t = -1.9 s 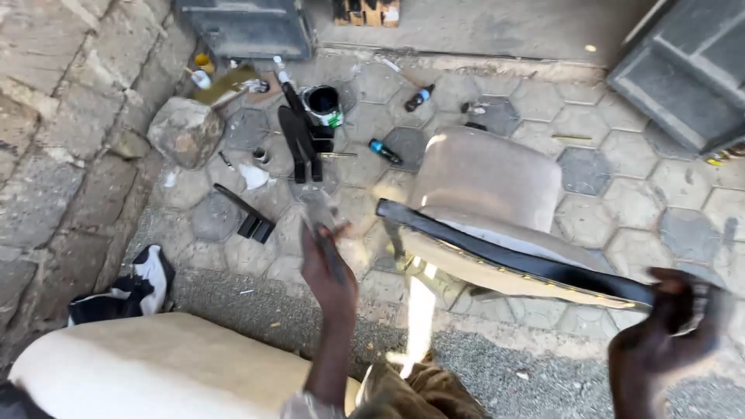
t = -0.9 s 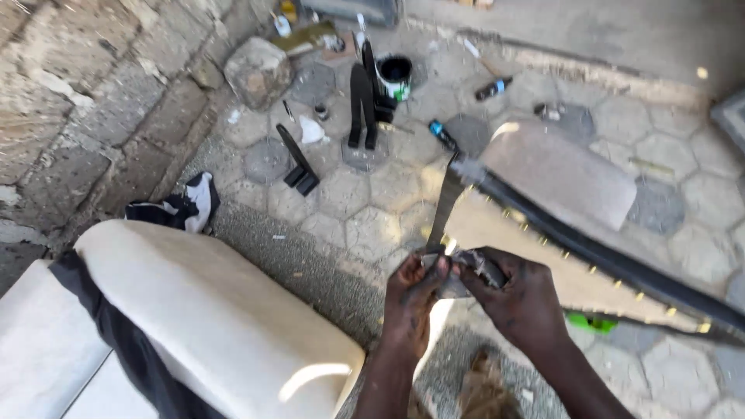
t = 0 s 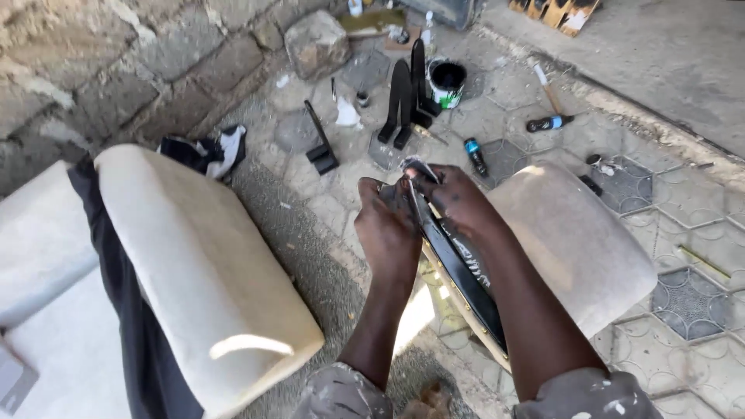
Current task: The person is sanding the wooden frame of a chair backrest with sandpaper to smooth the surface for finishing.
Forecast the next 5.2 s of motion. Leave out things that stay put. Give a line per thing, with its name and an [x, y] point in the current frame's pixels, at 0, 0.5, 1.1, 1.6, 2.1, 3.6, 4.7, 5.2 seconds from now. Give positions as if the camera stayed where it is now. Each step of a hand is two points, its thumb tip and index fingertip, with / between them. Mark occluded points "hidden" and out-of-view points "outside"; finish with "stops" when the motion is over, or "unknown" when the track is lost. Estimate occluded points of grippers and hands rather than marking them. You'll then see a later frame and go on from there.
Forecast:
folded gray sandpaper piece: [396, 198] [417, 204] [410, 206] [411, 216] [392, 190] [404, 212] [356, 204] [387, 207]
curled dark sandpaper piece: [421, 172] [425, 167] [420, 163] [422, 161] [418, 163] [412, 163] [419, 155] [432, 171]
left hand: [408, 186]/[389, 191] [427, 193]/[414, 208] [412, 199]/[410, 214] [418, 212]/[412, 223] [401, 168]/[388, 187] [414, 212]/[403, 230] [366, 189]/[362, 199] [397, 194]/[389, 200]
right hand: [408, 189]/[409, 187] [408, 166]/[417, 195] [409, 169]/[414, 193] [411, 170]/[411, 192] [409, 178]/[410, 195] [418, 184]/[416, 188] [419, 189]/[416, 197] [416, 176]/[411, 184]

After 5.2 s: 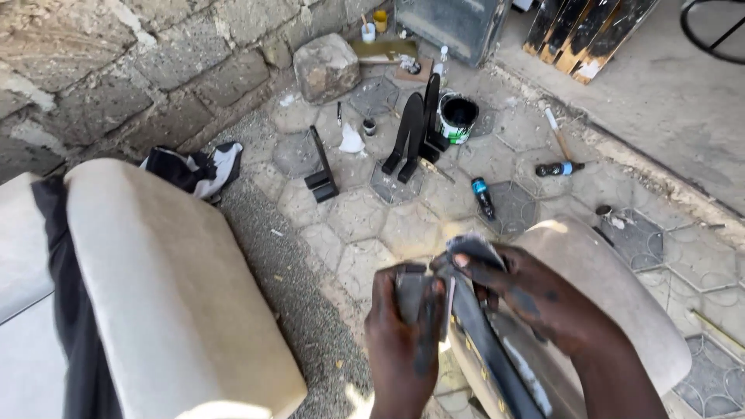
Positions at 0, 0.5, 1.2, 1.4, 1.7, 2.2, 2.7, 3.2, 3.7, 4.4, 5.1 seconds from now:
folded gray sandpaper piece: [419, 298] [450, 296] [462, 286] [450, 267] [440, 273] [436, 259] [416, 283] [428, 296] [427, 277] [436, 306] [406, 296]
curled dark sandpaper piece: [475, 253] [471, 251] [472, 240] [473, 240] [465, 238] [466, 229] [461, 236] [462, 235] [460, 236] [456, 238] [483, 222]
left hand: [434, 283]/[419, 287] [443, 255]/[437, 279] [452, 281]/[465, 278] [436, 268]/[447, 276] [423, 267]/[441, 280] [451, 259]/[444, 258] [439, 276]/[428, 281] [444, 282]/[426, 278] [436, 265]/[423, 290] [443, 284]/[440, 304] [421, 281]/[407, 276]
right hand: [456, 259]/[443, 262] [464, 265]/[450, 241] [454, 248]/[465, 269] [462, 250]/[468, 268] [454, 246]/[452, 267] [469, 245]/[458, 257] [452, 239]/[445, 268] [452, 238]/[437, 263] [443, 242]/[449, 271] [440, 244]/[441, 266] [470, 220]/[450, 237]

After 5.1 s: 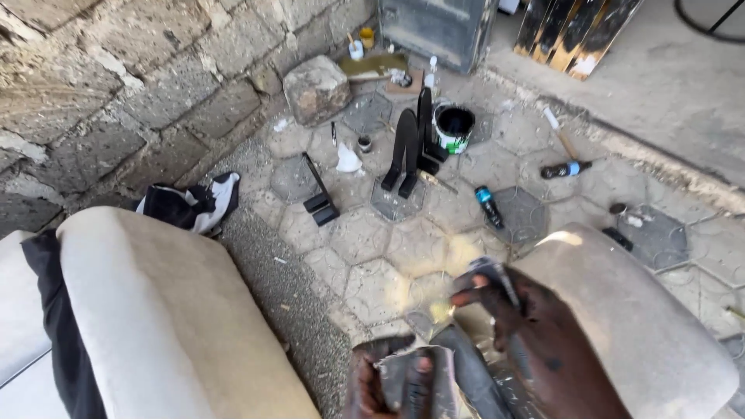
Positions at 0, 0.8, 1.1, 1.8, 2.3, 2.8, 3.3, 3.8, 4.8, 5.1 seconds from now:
folded gray sandpaper piece: [410, 375] [481, 409] [471, 370] [403, 381] [359, 330] [395, 375] [431, 387] [428, 384] [429, 389] [414, 382]
curled dark sandpaper piece: [494, 279] [471, 290] [488, 280] [466, 310] [470, 312] [470, 309] [489, 317] [465, 319] [496, 299] [483, 307]
left hand: [426, 356]/[410, 347] [493, 378]/outside [476, 378]/[460, 364] [424, 363]/[421, 367] [372, 311]/[370, 324] [407, 375]/[399, 365] [442, 369]/[430, 368] [447, 369]/[424, 363] [437, 380]/[428, 368] [442, 372]/[413, 372]
right hand: [477, 280]/[457, 297] [452, 299]/[435, 315] [482, 274]/[460, 295] [457, 333]/[453, 322] [457, 314]/[463, 339] [440, 333]/[455, 323] [462, 316]/[463, 333] [451, 351]/[459, 357] [486, 350]/[464, 323] [458, 320]/[473, 344]

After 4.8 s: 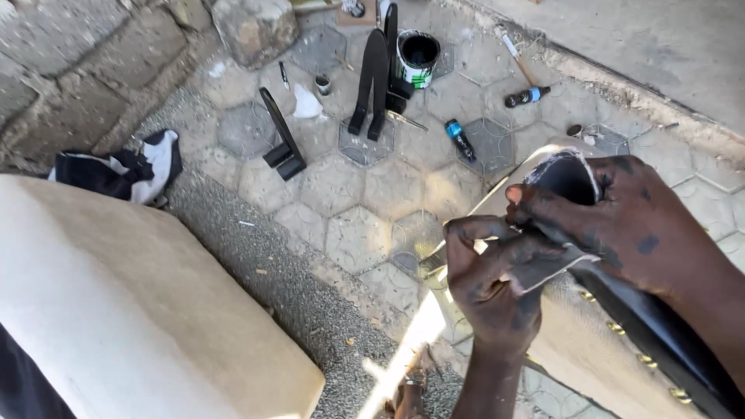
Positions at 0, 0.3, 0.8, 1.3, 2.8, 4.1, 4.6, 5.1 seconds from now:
folded gray sandpaper piece: [545, 268] [514, 269] [521, 261] [513, 261] [559, 304] [550, 274] [510, 230] [499, 275]
curled dark sandpaper piece: [565, 179] [554, 188] [557, 194] [565, 190] [559, 179] [573, 151] [582, 145] [572, 164]
left hand: [554, 254]/[539, 244] [547, 251]/[515, 256] [546, 240]/[513, 243] [546, 244]/[516, 257] [563, 280]/[544, 315] [563, 243]/[551, 263] [545, 215]/[539, 239] [517, 265]/[494, 251]
right hand: [551, 240]/[533, 211] [526, 209]/[542, 234] [539, 224]/[514, 209] [518, 196]/[528, 223] [525, 177]/[516, 213] [545, 150]/[518, 186] [557, 133]/[535, 170] [544, 176]/[524, 171]

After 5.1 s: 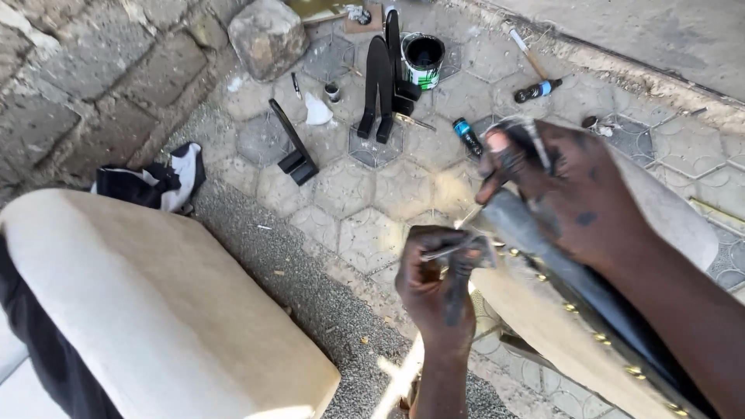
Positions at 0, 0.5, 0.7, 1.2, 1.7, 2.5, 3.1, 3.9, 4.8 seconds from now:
folded gray sandpaper piece: [459, 250] [490, 263] [490, 264] [473, 258] [473, 257] [482, 249] [463, 247] [475, 253] [468, 251]
curled dark sandpaper piece: [526, 142] [526, 142] [526, 141] [521, 149] [522, 148] [520, 152] [522, 160] [528, 161] [518, 149]
left hand: [475, 240]/[454, 228] [492, 253]/[495, 242] [505, 261]/[502, 252] [497, 251]/[495, 249] [501, 250]/[487, 247] [509, 238]/[486, 255] [491, 232]/[468, 245] [497, 222]/[477, 241] [471, 242]/[458, 250]
right hand: [499, 155]/[486, 152] [491, 140]/[483, 165] [492, 140]/[484, 157] [491, 143]/[485, 172] [494, 147]/[483, 166] [484, 148]/[491, 170] [489, 150]/[489, 182] [491, 151]/[485, 176] [488, 138]/[478, 168]

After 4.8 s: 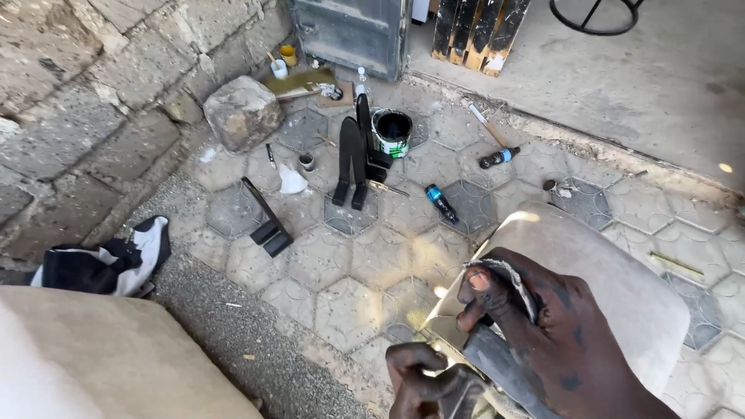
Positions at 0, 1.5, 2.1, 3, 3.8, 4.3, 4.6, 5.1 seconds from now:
folded gray sandpaper piece: [466, 396] [398, 341] [466, 268] [548, 281] [464, 396] [488, 418] [463, 404] [462, 408]
curled dark sandpaper piece: [508, 285] [616, 264] [649, 359] outside outside outside outside outside
left hand: [469, 385]/[455, 393] [416, 321]/[411, 339] [467, 280]/[483, 282] [556, 281]/[576, 294] [440, 395]/[472, 412] [449, 406]/outside [440, 406]/outside outside
right hand: [475, 274]/[467, 300] [600, 280]/[577, 268] [631, 348]/[641, 333] outside outside outside outside outside

